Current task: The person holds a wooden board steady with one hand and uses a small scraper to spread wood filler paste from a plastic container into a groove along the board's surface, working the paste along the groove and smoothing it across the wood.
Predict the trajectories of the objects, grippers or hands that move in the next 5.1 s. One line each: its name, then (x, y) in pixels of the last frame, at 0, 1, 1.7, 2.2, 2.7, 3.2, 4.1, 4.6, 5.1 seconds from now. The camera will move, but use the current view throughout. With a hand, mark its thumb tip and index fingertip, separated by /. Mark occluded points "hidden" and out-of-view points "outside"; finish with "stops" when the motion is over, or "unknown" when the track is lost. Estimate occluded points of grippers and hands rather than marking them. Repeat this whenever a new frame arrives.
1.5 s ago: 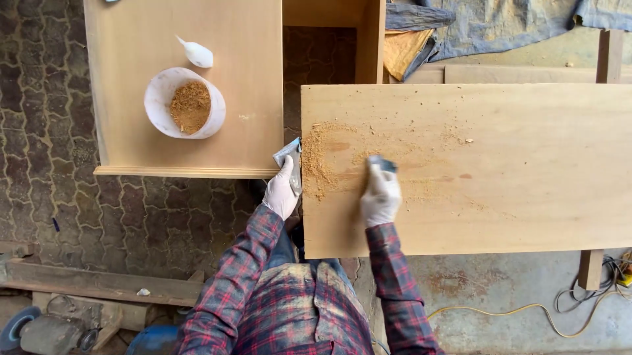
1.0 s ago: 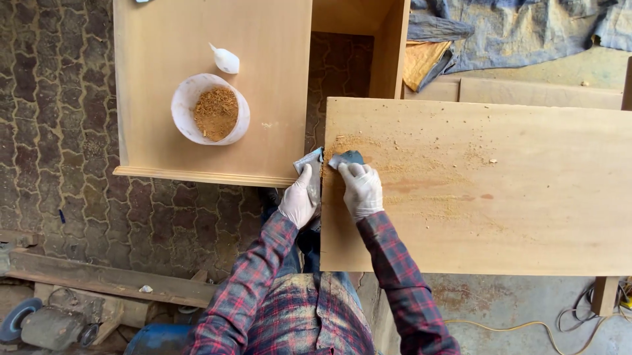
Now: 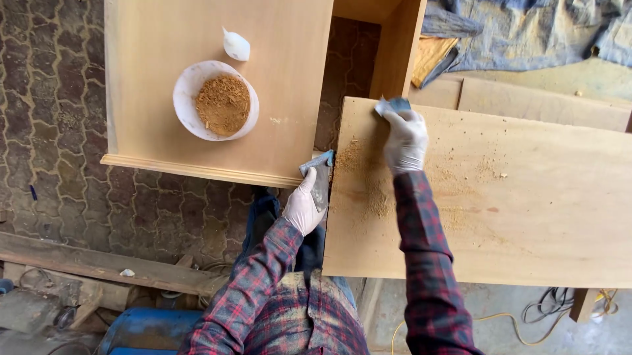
small blue scraper: (393, 106) (383, 197) (455, 185) (375, 234) (419, 219) (489, 217) (487, 218) (486, 197) (515, 217)
wide metal scraper blade: (319, 173) (322, 174) (318, 198) stops
left hand: (312, 169)/(327, 162) (311, 171)/(329, 166) (310, 198)/(327, 189) (309, 197)/(325, 189) (314, 198)/(329, 193) (312, 196)/(324, 191) (321, 199)/(325, 190) (323, 200)/(327, 193) (327, 201)/(321, 194)
right hand: (395, 117)/(385, 112) (391, 205)/(371, 203) (459, 197)/(446, 188) (366, 242)/(363, 231) (412, 228)/(413, 214) (479, 228)/(482, 217) (490, 229)/(485, 220) (482, 214)/(478, 204) (514, 229)/(508, 219)

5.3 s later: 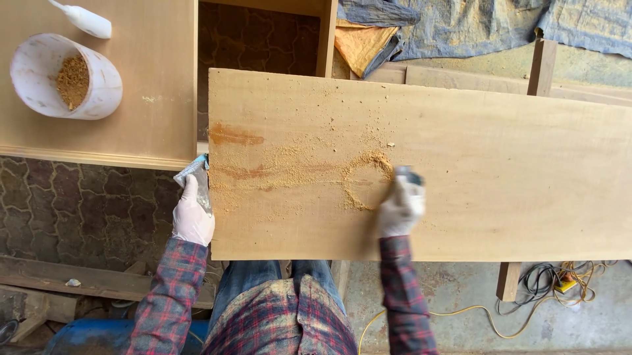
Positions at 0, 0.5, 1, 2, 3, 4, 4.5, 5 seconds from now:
small blue scraper: (409, 177) (339, 166) (329, 138) (367, 197) (311, 212) (220, 210) (254, 227) (404, 215)
wide metal scraper blade: (196, 176) (197, 171) (197, 182) (199, 198) (201, 190) (57, 167) (38, 58) (59, 175)
left hand: (199, 182)/(200, 177) (199, 175)/(217, 167) (200, 186)/(213, 177) (202, 198)/(218, 189) (198, 187)/(213, 181) (21, 158)/(58, 145) (42, 74)/(31, 42) (30, 185)/(49, 153)
right hand: (396, 182)/(396, 177) (337, 176)/(325, 165) (324, 143)/(327, 137) (360, 199)/(357, 190) (300, 215)/(304, 206) (213, 226)/(215, 212) (246, 240)/(251, 229) (396, 223)/(400, 219)

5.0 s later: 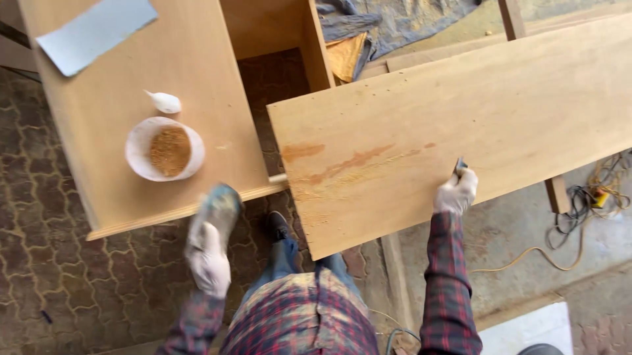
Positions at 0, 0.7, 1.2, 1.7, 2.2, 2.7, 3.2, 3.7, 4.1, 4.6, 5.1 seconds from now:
small blue scraper: (460, 166) (339, 176) (388, 146) (435, 144) (418, 161) (300, 214) (312, 217) (320, 220) (363, 178) (365, 175) (398, 151)
wide metal scraper blade: (217, 214) (280, 228) (288, 223) (289, 220) (288, 223) (282, 231) (288, 227) stops
left hand: (206, 226)/(203, 201) (275, 236)/(278, 234) (288, 227)/(280, 218) (291, 224)/(283, 213) (290, 228)/(284, 218) (285, 236)/(284, 226) (289, 229)/(292, 226) (293, 227)/(294, 221) stops
right hand: (457, 175)/(458, 171) (347, 187)/(336, 181) (382, 158)/(375, 152) (426, 155)/(423, 149) (420, 169)/(414, 165) (311, 227)/(298, 223) (320, 225)/(315, 223) (326, 217)/(322, 218) (361, 188)/(355, 182) (371, 184)/(362, 182) (396, 158)/(389, 153)

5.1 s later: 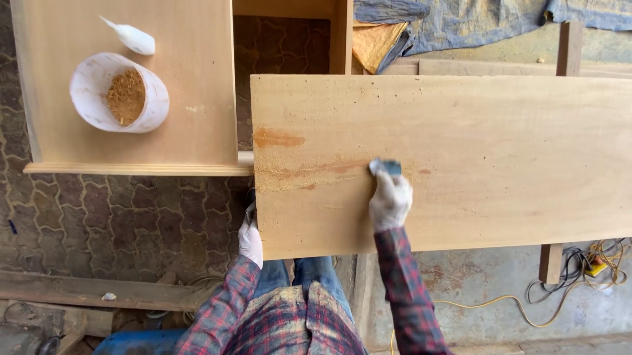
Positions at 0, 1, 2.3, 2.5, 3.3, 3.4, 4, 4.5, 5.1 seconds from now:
small blue scraper: (385, 168) (425, 180) (302, 167) (318, 197) (279, 187) (265, 155) (279, 155) (304, 108) (274, 153)
left hand: (255, 212)/(258, 204) (248, 218)/(254, 212) (240, 215)/(247, 210) (258, 208)/(257, 198) (265, 213)/(273, 205) (261, 214)/(269, 202) (263, 212)/(271, 209) (265, 215)/(270, 215) (262, 214)/(270, 206)
right hand: (381, 175)/(374, 167) (423, 183)/(422, 179) (307, 177)/(290, 169) (319, 205)/(311, 201) (283, 200)/(271, 194) (270, 163)/(254, 157) (279, 150)/(274, 148) (293, 121)/(285, 117) (270, 159)/(259, 150)

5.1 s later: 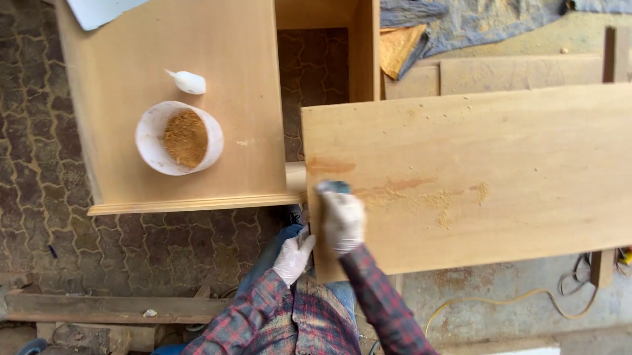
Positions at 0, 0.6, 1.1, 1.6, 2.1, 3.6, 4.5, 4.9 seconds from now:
small blue scraper: (333, 187) (393, 186) (439, 187) (378, 213) (360, 177) (375, 202) (465, 212) (469, 189)
left hand: (313, 238)/(318, 229) (309, 234)/(313, 230) (306, 231)/(307, 226) (310, 230)/(311, 228) (313, 234)/(315, 237) (309, 234)/(312, 229) (304, 235)/(304, 232) (301, 234)/(302, 232)
right hand: (329, 193)/(319, 186) (394, 194)/(384, 190) (436, 197)/(429, 193) (381, 217)/(372, 215) (359, 195)/(344, 189) (380, 211)/(370, 204) (460, 213)/(454, 209) (468, 193)/(463, 191)

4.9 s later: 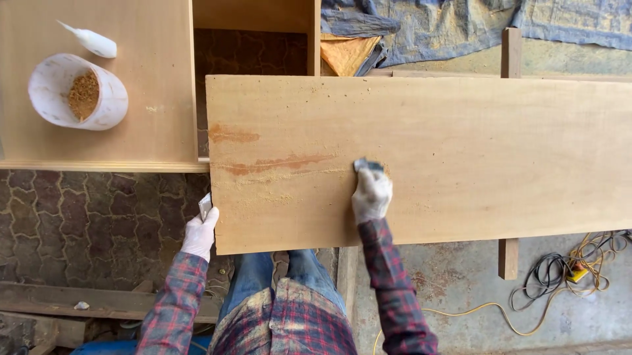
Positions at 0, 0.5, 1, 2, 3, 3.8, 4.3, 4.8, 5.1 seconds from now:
small blue scraper: (368, 167) (348, 176) (334, 168) (388, 162) (338, 167) (385, 143) (335, 158) (285, 173) (285, 173)
wide metal scraper blade: (205, 206) (206, 204) (206, 204) (207, 206) (205, 205) (205, 207) (227, 200) (231, 214) (215, 202)
small white glue bottle: (97, 43) (97, 43) (97, 43) (97, 43) (97, 43) (97, 43) (97, 43) (91, 45) (147, 55)
left hand: (215, 209)/(219, 209) (215, 209)/(219, 205) (216, 208)/(220, 204) (217, 208)/(222, 206) (215, 208)/(219, 208) (216, 210)/(221, 215) (233, 205)/(236, 212) (219, 197)/(219, 208) (221, 204)/(228, 210)
right hand: (368, 170)/(363, 168) (342, 177)/(336, 171) (337, 175)/(331, 170) (378, 167)/(375, 162) (344, 174)/(337, 161) (379, 148)/(374, 141) (242, 147)/(248, 128) (91, 60)/(77, 25) (138, 63)/(139, 36)

